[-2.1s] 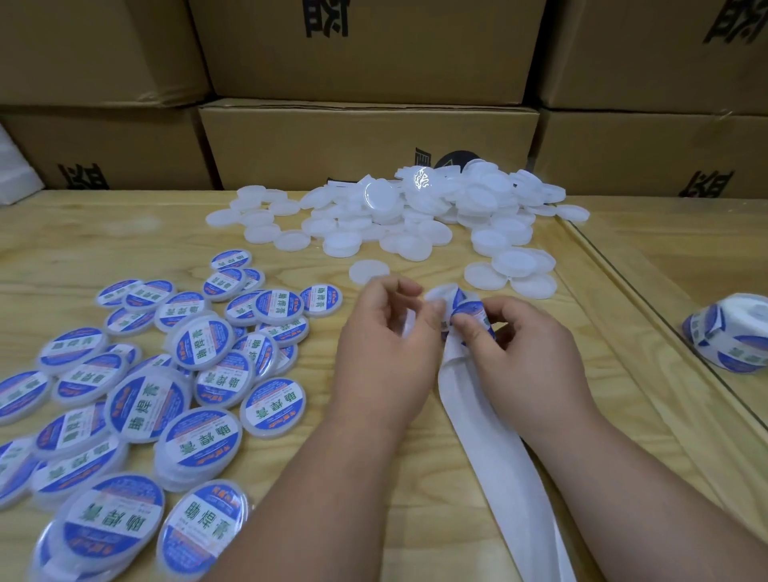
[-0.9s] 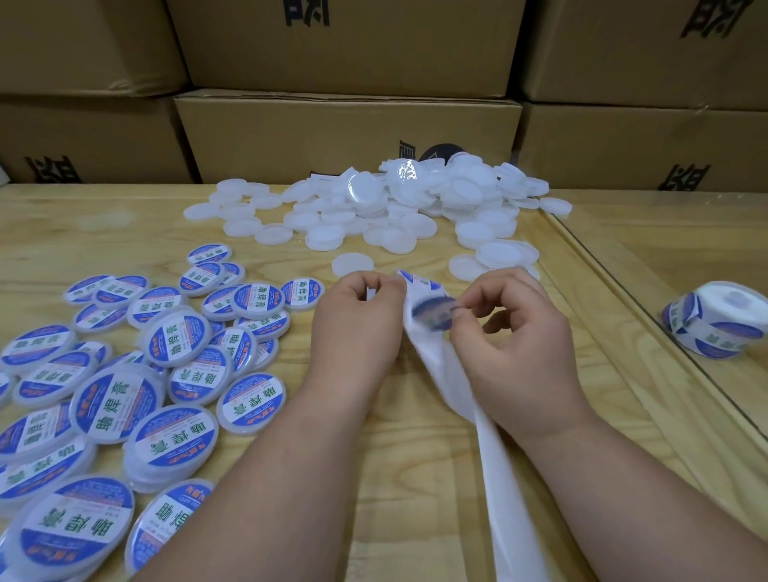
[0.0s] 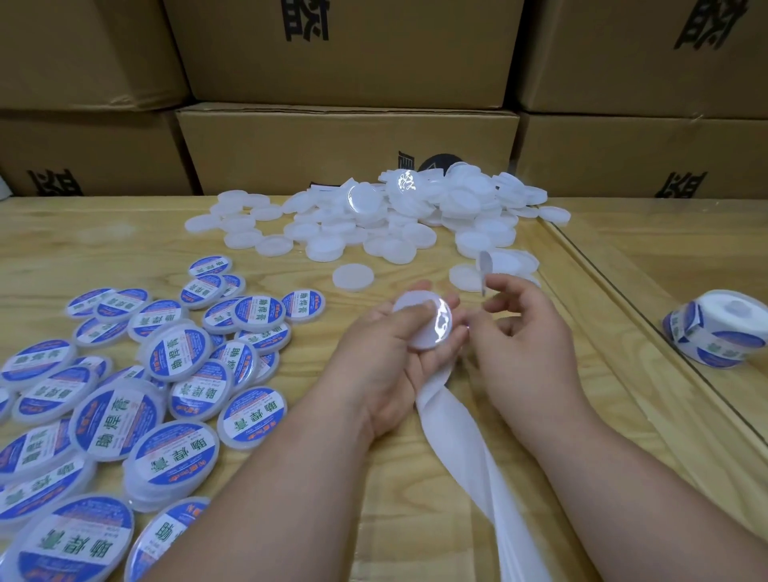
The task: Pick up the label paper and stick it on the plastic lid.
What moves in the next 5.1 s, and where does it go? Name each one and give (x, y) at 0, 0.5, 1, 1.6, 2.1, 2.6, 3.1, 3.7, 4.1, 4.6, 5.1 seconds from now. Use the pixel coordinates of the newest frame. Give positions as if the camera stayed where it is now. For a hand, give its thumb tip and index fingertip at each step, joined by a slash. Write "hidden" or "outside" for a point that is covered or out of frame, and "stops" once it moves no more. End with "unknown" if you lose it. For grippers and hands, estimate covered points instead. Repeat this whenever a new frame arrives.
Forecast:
strip of label backing paper: (454, 432) (454, 432) (454, 432) (454, 432) (454, 432) (451, 424) (449, 419) (470, 409) (465, 334) stops
white plastic lid: (422, 319) (431, 321) (440, 323) (440, 323) (421, 320) (319, 293) (240, 305) (240, 312) stops
round blue label sticker: (484, 271) (451, 324) (441, 323) (442, 323) (421, 320) (319, 293) (240, 304) (240, 311) stops
pile of white plastic lids: (426, 208) (426, 208) (426, 208) (426, 208) (426, 208) (426, 208) (426, 208) (426, 208) (426, 208) (418, 208) (405, 230)
left hand: (436, 310)/(433, 289) (420, 302)/(449, 286) (428, 313)/(458, 292) (436, 338)/(459, 291) (449, 293)/(432, 281) (316, 279)/(254, 259) (265, 271)/(155, 305) (454, 335)/(473, 302) (461, 344)/(485, 315) (471, 334)/(488, 326) (451, 337)/(474, 298)
right hand: (470, 308)/(481, 281) (472, 313)/(447, 321) (463, 307)/(445, 315) (463, 308)/(449, 313) (491, 302)/(484, 290) (444, 342)/(432, 310) (444, 341)/(435, 309) (498, 268)/(491, 251) (451, 138)/(470, 137) (426, 166)/(443, 186) (409, 201)/(425, 213)

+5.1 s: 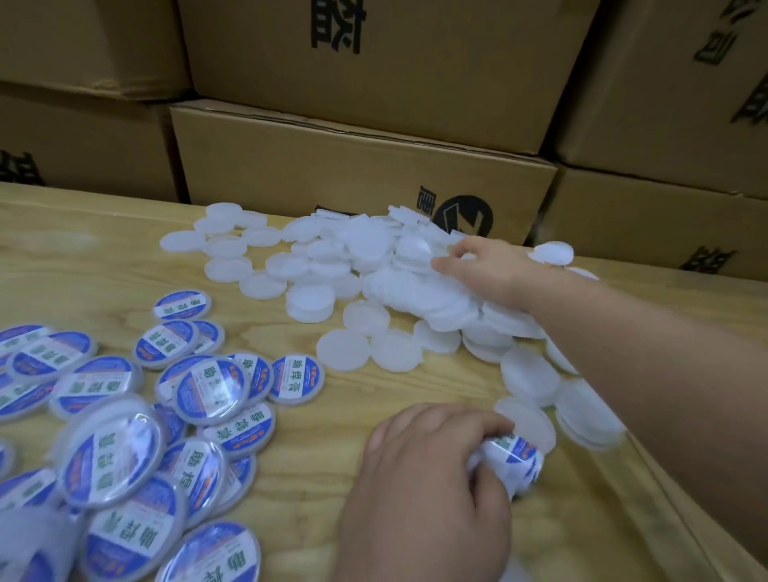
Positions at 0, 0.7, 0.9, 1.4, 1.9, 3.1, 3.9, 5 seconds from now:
strip of label backing paper: (514, 468) outside outside outside outside outside outside outside
pile of white plastic lids: (426, 288) (456, 318) (434, 313) stops
white plastic lid: hidden hidden hidden hidden (507, 433) (490, 470) (484, 464) (415, 420)
round blue label sticker: hidden hidden hidden hidden hidden hidden (561, 469) (483, 402)
left hand: (497, 473)/(524, 413) (498, 476)/(522, 412) (501, 472)/(521, 412) (497, 426)/(528, 408) (520, 462)/(506, 430) (529, 469)/(559, 472) (540, 458)/(551, 459) (469, 388)/(476, 381)
right hand: (434, 253)/(449, 266) (567, 367)/(560, 359) (544, 343)/(537, 331) (542, 476)/(546, 508) (635, 508)/(638, 514) (547, 440)/(545, 474) (548, 475)/(544, 478) (564, 459)/(578, 429)

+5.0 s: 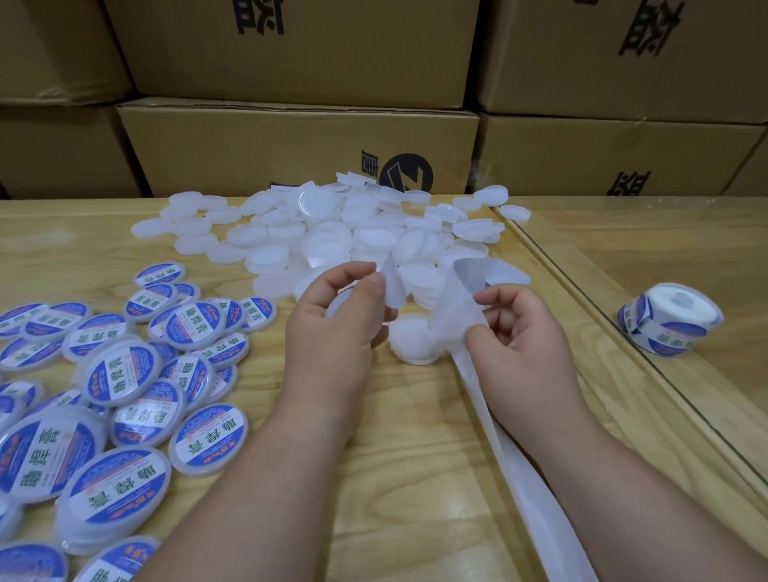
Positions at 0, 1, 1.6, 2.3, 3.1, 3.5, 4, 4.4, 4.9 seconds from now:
strip of label backing paper: (494, 432) (483, 445) (486, 443) (508, 457) stops
white plastic lid: (343, 301) (369, 314) (402, 318) (411, 324) (416, 326) (410, 322) (379, 315) (378, 309) (335, 281)
round blue label sticker: (391, 281) (439, 301) (454, 292) (424, 328) (420, 326) (412, 322) (379, 314) (378, 308) (335, 280)
left hand: (381, 274)/(382, 264) (402, 285)/(420, 292) (400, 292)/(414, 278) (404, 322)/(436, 288) (411, 321)/(435, 290) (412, 337)/(432, 289) (413, 288)/(390, 276) (378, 275)/(378, 273) (309, 270)/(334, 264)
right hand: (471, 327)/(473, 298) (451, 316)/(451, 312) (456, 305)/(460, 302) (444, 326)/(428, 340) (435, 324)/(428, 348) (433, 324)/(421, 340) (444, 326)/(439, 297) (453, 326)/(443, 303) (450, 324)/(441, 310)

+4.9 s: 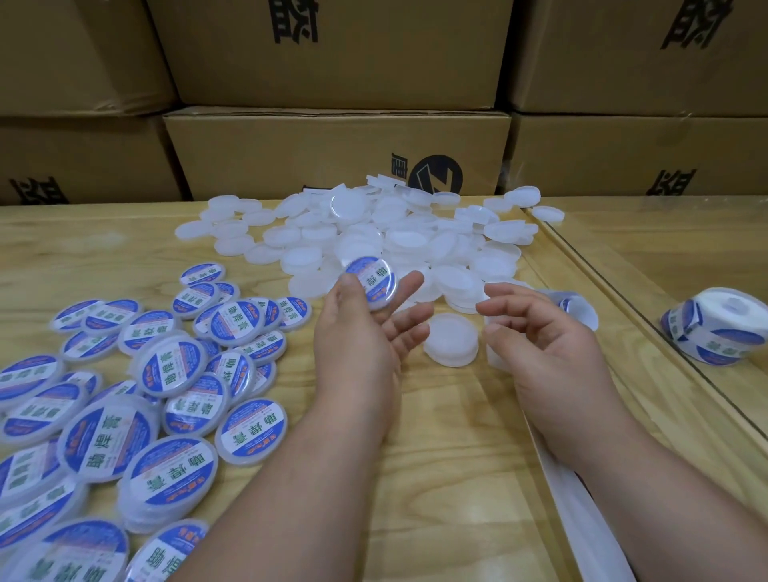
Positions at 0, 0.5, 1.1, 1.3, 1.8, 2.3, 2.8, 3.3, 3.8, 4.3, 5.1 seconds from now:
strip of label backing paper: (552, 468) (552, 468) (526, 445) (525, 445) (532, 451) (484, 425) (476, 425) (475, 424) (491, 426) (502, 421) (487, 420)
white plastic lid: (370, 282) (288, 292) (237, 322) stops
round blue label sticker: (370, 281) (288, 291) (237, 321) stops
white plastic lid: (451, 336) (451, 336) (451, 336) (451, 336) (450, 330) (434, 323) (436, 321) (436, 322) (438, 327) (390, 304) (419, 316)
round blue label sticker: hidden hidden hidden hidden hidden (516, 319) (504, 314) (496, 304) (484, 307) (437, 284) (472, 307)
left hand: (345, 271)/(369, 265) (315, 280)/(321, 280) (339, 261)/(366, 277) (467, 337)/(460, 287) (476, 338)/(459, 275) (487, 317)/(468, 306) (478, 322)/(471, 303) (473, 314)/(472, 300) (469, 316)/(476, 316) (415, 283)/(419, 266) (445, 303)/(462, 289)
right hand: (485, 327)/(476, 312) (494, 322)/(488, 313) (517, 313)/(524, 305) (522, 323)/(522, 307) (529, 338)/(530, 283) (507, 352)/(514, 263) (492, 334)/(511, 268) (490, 312)/(498, 311) (481, 323)/(486, 321) (513, 325)/(510, 327) (494, 322)/(488, 307)

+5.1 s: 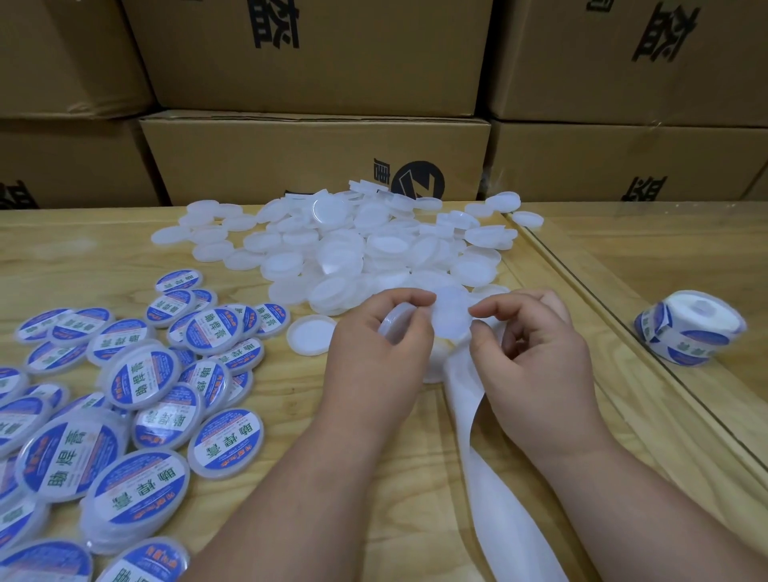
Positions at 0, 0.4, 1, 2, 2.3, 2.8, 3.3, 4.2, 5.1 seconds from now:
strip of label backing paper: (463, 426) (462, 427) (472, 431) (477, 437) (476, 438) (476, 439) (477, 438) (476, 435) (471, 427)
white plastic lid: (397, 322) (395, 321) (402, 314) (423, 328) (423, 328) (408, 319) (396, 319) (332, 279) (217, 361)
round blue label sticker: (450, 312) (452, 313) (457, 334) (428, 331) (426, 330) (411, 320) (402, 319) (333, 279) (216, 359)
left hand: (424, 308)/(440, 294) (425, 305)/(438, 293) (386, 300)/(412, 278) (415, 330)/(451, 301) (417, 327)/(452, 299) (410, 338)/(433, 288) (403, 277)/(418, 282) (359, 292)/(339, 263) (262, 292)/(256, 277)
right hand: (473, 327)/(466, 312) (469, 327)/(471, 316) (487, 339)/(481, 344) (456, 335)/(444, 337) (453, 333)/(446, 338) (453, 328)/(443, 311) (460, 329)/(453, 310) (462, 329)/(456, 316) (464, 333)/(458, 318)

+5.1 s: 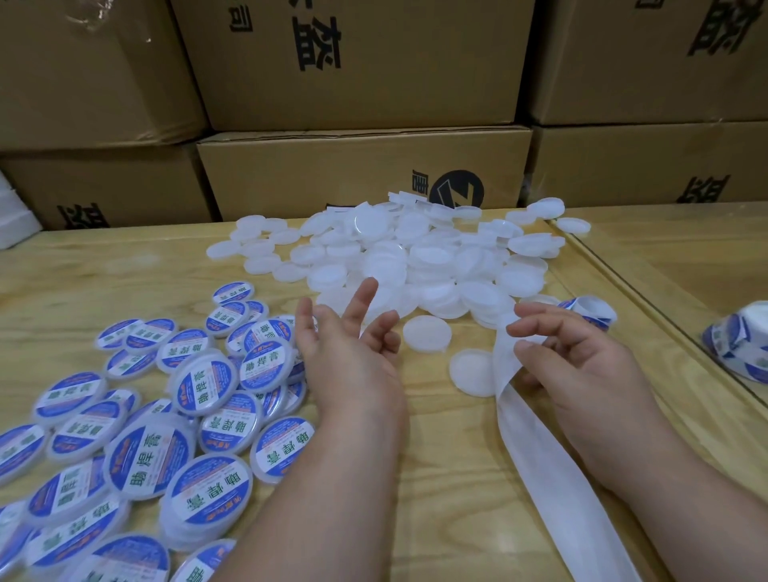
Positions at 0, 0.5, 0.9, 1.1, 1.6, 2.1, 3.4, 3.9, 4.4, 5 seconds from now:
strip of label backing paper: (528, 444) (529, 447) (533, 449) (532, 450) (531, 455) (525, 462) (510, 448) (509, 448) (541, 443) (514, 442)
white plastic lid: (426, 334) (426, 334) (426, 334) (426, 334) (442, 340) (439, 339) (470, 345) (469, 347) (430, 331) (435, 333)
round blue label sticker: hidden hidden hidden hidden hidden hidden (516, 322) (515, 335) (474, 312) (489, 318)
left hand: (315, 304)/(308, 289) (468, 348)/(496, 328) (436, 350)/(393, 300) (445, 346)/(414, 292) (452, 341)/(437, 329) (455, 343)/(440, 300) (508, 336)/(513, 320) (503, 335)/(513, 329) (447, 314)/(467, 304) (454, 318)/(478, 302)
right hand: (517, 346)/(512, 332) (520, 347)/(514, 337) (521, 346)/(516, 333) (520, 345)/(514, 334) (525, 341)/(523, 335) (525, 348)/(553, 323) (506, 344)/(499, 345) (505, 339)/(501, 342) (538, 350)/(531, 322) (526, 340)/(525, 334)

